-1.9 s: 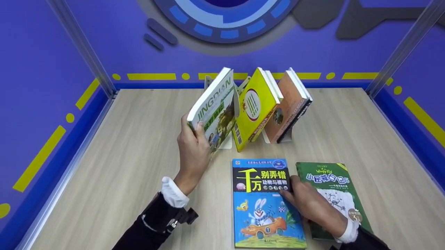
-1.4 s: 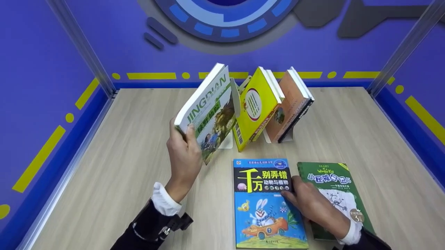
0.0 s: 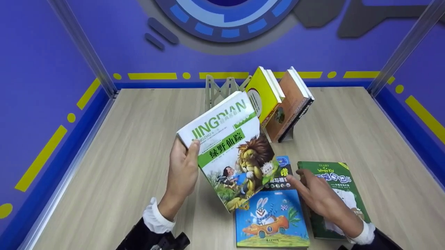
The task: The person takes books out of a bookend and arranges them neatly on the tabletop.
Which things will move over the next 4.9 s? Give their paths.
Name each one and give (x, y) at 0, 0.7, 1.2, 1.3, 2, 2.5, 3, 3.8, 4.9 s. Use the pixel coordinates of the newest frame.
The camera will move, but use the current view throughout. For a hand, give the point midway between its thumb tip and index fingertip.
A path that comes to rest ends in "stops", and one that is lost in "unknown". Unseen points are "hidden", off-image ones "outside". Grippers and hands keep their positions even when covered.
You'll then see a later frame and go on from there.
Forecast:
white and green book with lion cover: (228, 151) (243, 168) (254, 182) (257, 183) (262, 187) (264, 190) (267, 190) (274, 189) (280, 182)
left hand: (200, 137) (211, 139) (222, 146) (225, 147) (231, 151) (234, 153) (239, 154) (235, 150) (247, 115)
right hand: (293, 176) (290, 165) (285, 162) (284, 162) (280, 173) (280, 176) (283, 178) (290, 174) (296, 171)

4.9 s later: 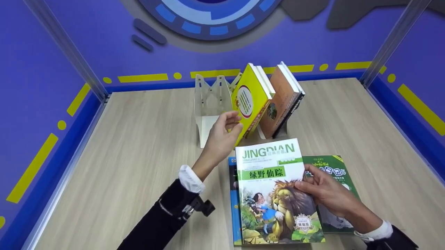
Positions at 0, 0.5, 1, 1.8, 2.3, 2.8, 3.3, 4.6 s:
white and green book with lion cover: (277, 190) (275, 192) (273, 194) (271, 196) (270, 195) (269, 194) stops
yellow book with pink title panel: (248, 101) (248, 101) (250, 96) (250, 95) (249, 95) (246, 95) (243, 94) (237, 98)
left hand: (242, 121) (254, 113) (258, 113) (260, 111) (259, 111) (254, 111) (248, 111) (242, 114)
right hand: (294, 178) (292, 182) (291, 183) (288, 184) (286, 184) (284, 184) (284, 183) (285, 190)

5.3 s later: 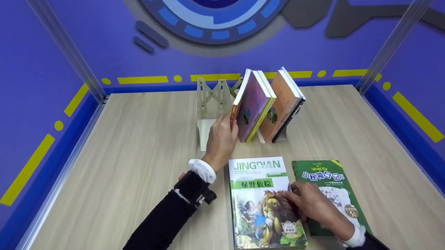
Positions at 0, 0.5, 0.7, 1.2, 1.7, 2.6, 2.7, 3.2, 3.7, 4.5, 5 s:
yellow book with pink title panel: (239, 102) (236, 106) (234, 107) (233, 112) (228, 115) (218, 118) (213, 117) (201, 118) (199, 128) (207, 143) (223, 148)
left hand: (238, 120) (234, 124) (232, 125) (228, 128) (221, 131) (206, 137) (201, 137) (188, 138) (184, 143) (189, 146) (202, 146)
right hand: (286, 198) (283, 198) (284, 198) (285, 198) (285, 198) (285, 198) (285, 198) (283, 195) (284, 192) (286, 189) (289, 170)

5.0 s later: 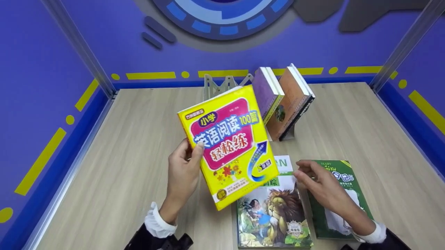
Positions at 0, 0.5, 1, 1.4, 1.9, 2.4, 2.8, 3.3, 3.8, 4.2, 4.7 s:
yellow book with pink title panel: (228, 146) (271, 157) (288, 167) (296, 171) (305, 172) (310, 166) (293, 160) (274, 172) (271, 179) (270, 180) (271, 184)
left hand: (207, 143) (241, 145) (257, 149) (266, 151) (275, 152) (263, 151) (243, 148) (245, 160) (250, 169) (249, 175) (248, 177)
right hand: (296, 169) (308, 160) (319, 159) (313, 165) (320, 162) (333, 158) (319, 161) (303, 171) (298, 175) (296, 175) (296, 169)

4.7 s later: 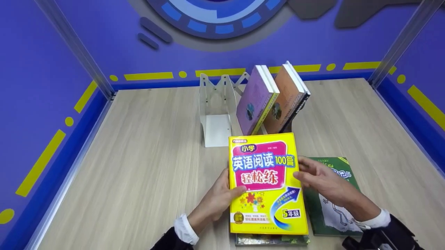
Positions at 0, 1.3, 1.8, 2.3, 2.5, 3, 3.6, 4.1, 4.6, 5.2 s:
yellow book with pink title panel: (267, 182) (266, 194) (266, 193) (266, 190) (265, 188) (264, 188) (265, 186) (268, 188) (274, 191) (274, 196)
left hand: (244, 175) (243, 186) stops
right hand: (292, 166) (288, 107) (278, 92) (266, 90) (263, 93) (265, 94) (265, 94) (264, 98) (263, 100) (262, 108)

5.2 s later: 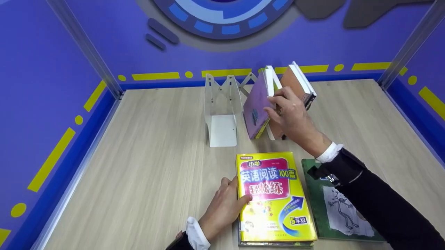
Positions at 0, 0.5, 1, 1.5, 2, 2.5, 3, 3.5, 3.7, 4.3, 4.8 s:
purple book: (259, 103) (262, 108) (265, 118) (268, 122) (279, 123) (292, 137) (283, 156) (272, 166) (270, 167) (262, 172) (252, 177)
left hand: (250, 188) (249, 190) (249, 191) (247, 187) (239, 178) (247, 165) (271, 179) (279, 189) (276, 187) (262, 183) (252, 185)
right hand: (267, 108) (277, 112) (278, 128) (278, 129) (295, 127) (315, 132) (305, 150) (293, 160) (291, 161) (282, 167) (281, 169)

